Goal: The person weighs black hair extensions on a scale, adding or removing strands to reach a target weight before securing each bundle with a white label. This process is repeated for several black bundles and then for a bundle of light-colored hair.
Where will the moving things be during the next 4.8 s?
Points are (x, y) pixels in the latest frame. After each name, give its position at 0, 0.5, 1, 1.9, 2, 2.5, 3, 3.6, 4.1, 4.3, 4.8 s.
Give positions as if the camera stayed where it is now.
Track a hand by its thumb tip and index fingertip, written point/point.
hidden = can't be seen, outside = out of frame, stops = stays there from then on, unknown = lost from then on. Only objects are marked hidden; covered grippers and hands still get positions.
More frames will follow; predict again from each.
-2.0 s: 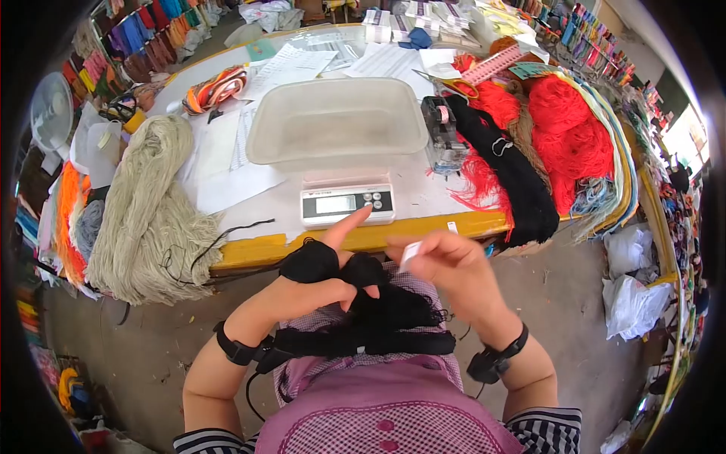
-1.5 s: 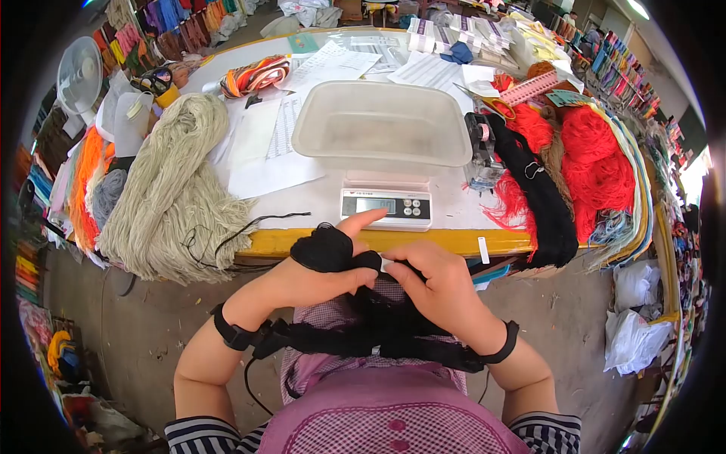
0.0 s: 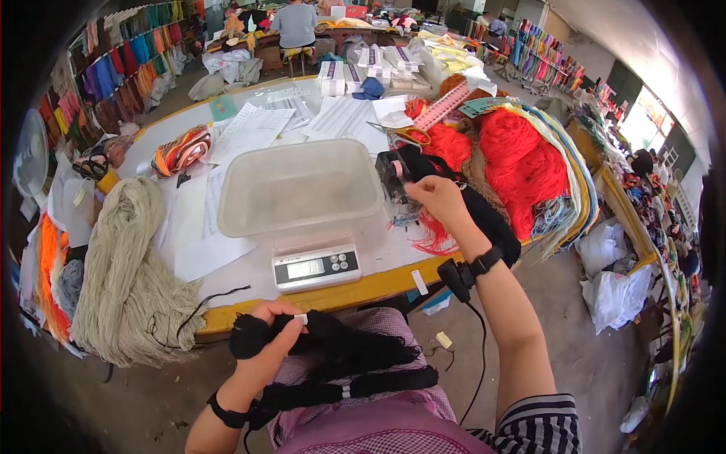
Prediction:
black hair bundle: (323, 331) (324, 333) (325, 331) (346, 319) (345, 320) (372, 333) (374, 389) (363, 362) stops
black hair bundle: (474, 207) (474, 207) (474, 207) (474, 207) (474, 207) (474, 207) (474, 207) (443, 186) (617, 232) (550, 276) (194, 304)
loose black hair hank: (250, 337) (247, 335) (247, 335) (261, 329) (259, 328) (184, 336) (125, 370) (152, 328) (157, 333) (178, 358) (178, 336)
small white label: (301, 319) (299, 319) (299, 318) (334, 296) (331, 297) (389, 333) (375, 394) (369, 363) stops
left hand: (297, 319)/(293, 314) (295, 320)/(292, 313) (294, 319)/(290, 316) (308, 312)/(303, 306) (306, 313)/(299, 305) (226, 340)/(221, 306) (152, 370)/(148, 345) (175, 307)/(184, 310) (186, 314)/(193, 310) (231, 347)/(236, 330) (216, 312)/(234, 307)
right hand: (410, 193)/(414, 193) (414, 188)/(414, 189) (414, 204)/(413, 208) (323, 306)/(317, 301) (323, 309)/(318, 297) (427, 364)/(424, 349) (487, 349)/(475, 335) (445, 161)/(450, 156) (642, 201)/(628, 188) (581, 263)/(530, 260) (271, 315)/(257, 286)

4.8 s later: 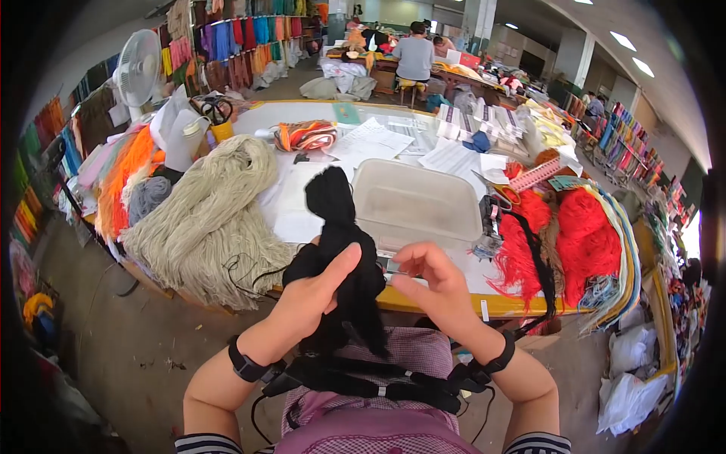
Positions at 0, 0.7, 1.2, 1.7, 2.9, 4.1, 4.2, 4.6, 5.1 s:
black hair bundle: (344, 244) (392, 241) (384, 258) (392, 263) (375, 231) (470, 90) (475, 84) (438, 132) (404, 200)
loose black hair hank: (303, 267) (243, 254) (324, 270) (327, 265) (282, 299) (219, 368) (217, 370) (217, 338) (233, 291)
left hand: (360, 257)/(364, 262) (286, 251)/(290, 234) (371, 250)/(404, 241) (377, 248)/(391, 251) (236, 236)/(240, 264) unknown
right hand: (398, 276)/(394, 252) (469, 233)/(457, 232) (414, 273)/(408, 268) (404, 275)/(395, 273) (438, 202)/(431, 209) unknown

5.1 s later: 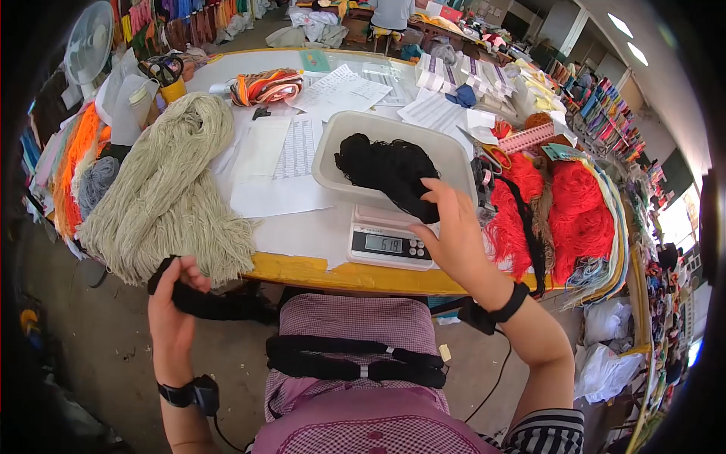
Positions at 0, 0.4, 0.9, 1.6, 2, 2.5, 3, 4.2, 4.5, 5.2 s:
black hair bundle: (391, 170) (397, 173) (402, 181) (402, 181) (394, 176) (393, 177) (416, 167) (412, 184) stops
loose black hair hank: (187, 295) (248, 275) (331, 290) (298, 255) (333, 235) (324, 237) (199, 281) (148, 311) (137, 327) (150, 301)
left hand: (172, 261)/(188, 258) (266, 260)/(290, 251) (357, 298)/(370, 279) (310, 233)/(317, 203) (387, 221)/(389, 220) (366, 229)/(373, 227) (147, 239)/(148, 244) (82, 279)/(86, 277) (77, 318)/(79, 311) (139, 268)/(148, 260)
right hand: (416, 226)/(428, 183) (427, 229)/(435, 198) (367, 312)/(368, 297) (412, 255)/(405, 249) (415, 215)/(408, 213) (407, 216)/(403, 222) (481, 124)/(472, 130) (306, 255)/(307, 210) (298, 172)/(301, 154) (479, 178)/(480, 162)

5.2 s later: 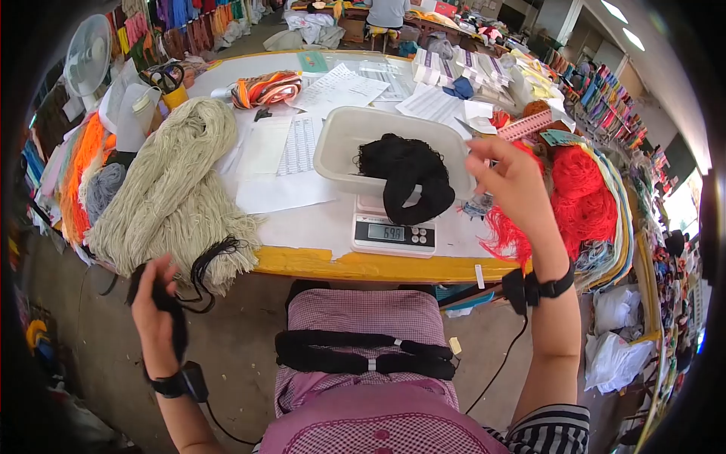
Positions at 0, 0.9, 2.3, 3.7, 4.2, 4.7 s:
black hair bundle: (408, 173) (408, 173) (408, 173) (569, 264) (370, 312) (419, 330)
loose black hair hank: (159, 297) (330, 267) (258, 281) (162, 325) (212, 287) (364, 303)
left hand: (148, 265)/(157, 257) (364, 264)/(377, 260) (203, 238)/(203, 245) (102, 315)/(96, 301) (271, 315)/(250, 199) (408, 332)/(417, 273)
right hand: (472, 160)/(473, 146) (381, 277)/(371, 280) (419, 256)/(417, 248) unknown

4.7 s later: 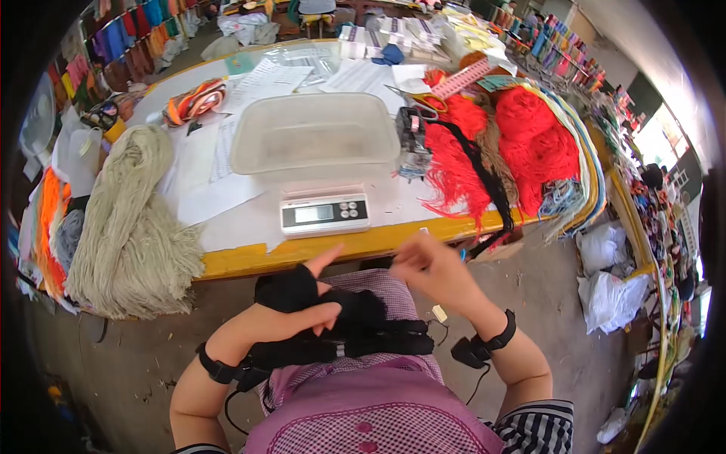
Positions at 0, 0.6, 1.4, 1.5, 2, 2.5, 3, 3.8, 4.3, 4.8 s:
black hair bundle: (354, 309) (357, 297) (309, 281) (308, 277) (331, 296) (321, 257) (310, 277) (313, 277) (306, 276) (308, 284)
loose black hair hank: (287, 289) (300, 270) (260, 260) (257, 259) (262, 280) (256, 273) (235, 269) (235, 265) (234, 262) (249, 264)
small white label: (424, 233) (427, 239) (317, 269) (318, 269) (334, 289) (317, 248) (286, 255) (285, 255) (289, 249) (297, 250)
left hand: (339, 313)/(341, 249) (347, 287)/(340, 234) (311, 286)/(308, 223) (308, 280)/(306, 218) (323, 298)/(326, 281) (316, 256)/(305, 236) (286, 259)/(277, 255) (285, 258)/(278, 256) (285, 249)/(284, 250) (291, 249)/(301, 246)
right hand: (394, 270)/(407, 256) (432, 242)/(435, 233) (329, 269)/(328, 255) (331, 272)/(325, 260) (331, 277)/(333, 284) (333, 252)/(326, 236) (425, 144)/(427, 147) (431, 157)/(429, 159) (430, 163)/(430, 166) (307, 245)/(304, 246)

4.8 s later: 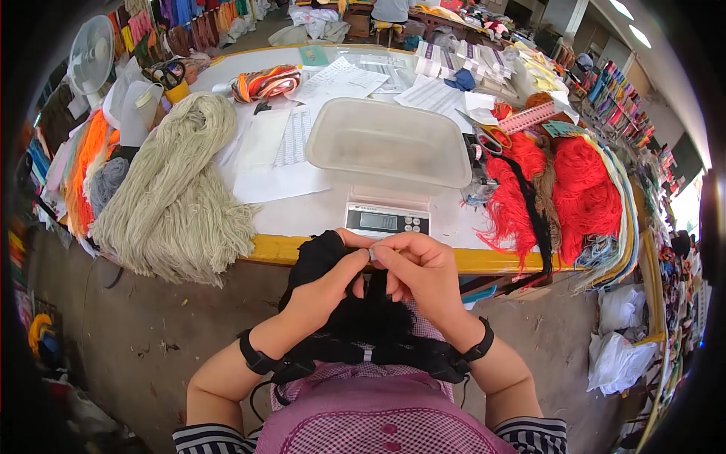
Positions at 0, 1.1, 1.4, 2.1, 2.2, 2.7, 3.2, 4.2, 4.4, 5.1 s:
black hair bundle: (366, 354) (366, 354) (366, 354) (390, 339) (389, 343) hidden hidden hidden hidden hidden
black hair bundle: (374, 289) (402, 307) (367, 353) (385, 332) (385, 337) (537, 298) (664, 227) (633, 228) stops
loose black hair hank: (318, 258) (159, 269) (185, 301) (197, 281) (201, 278) (202, 270) (208, 256) (445, 328) (404, 332) (327, 249)
small white label: (372, 254) (414, 307) (373, 351) (397, 334) (397, 338) (604, 280) hidden hidden hidden hidden
left hand: (366, 253)/(373, 251) (178, 273)/(182, 225) (213, 322)/(205, 264) (224, 273)/(221, 250) (227, 270)/(227, 248) (225, 263)/(231, 262) (226, 249)/(227, 259) (516, 269)/(493, 360) (371, 280)/(400, 341) (371, 272)/(370, 214)
right hand: (381, 252)/(376, 252) (517, 332)/(515, 323) (450, 367)/(452, 351) (400, 346)/(399, 331) (402, 351)/(398, 335) (597, 296)/(598, 274) unknown

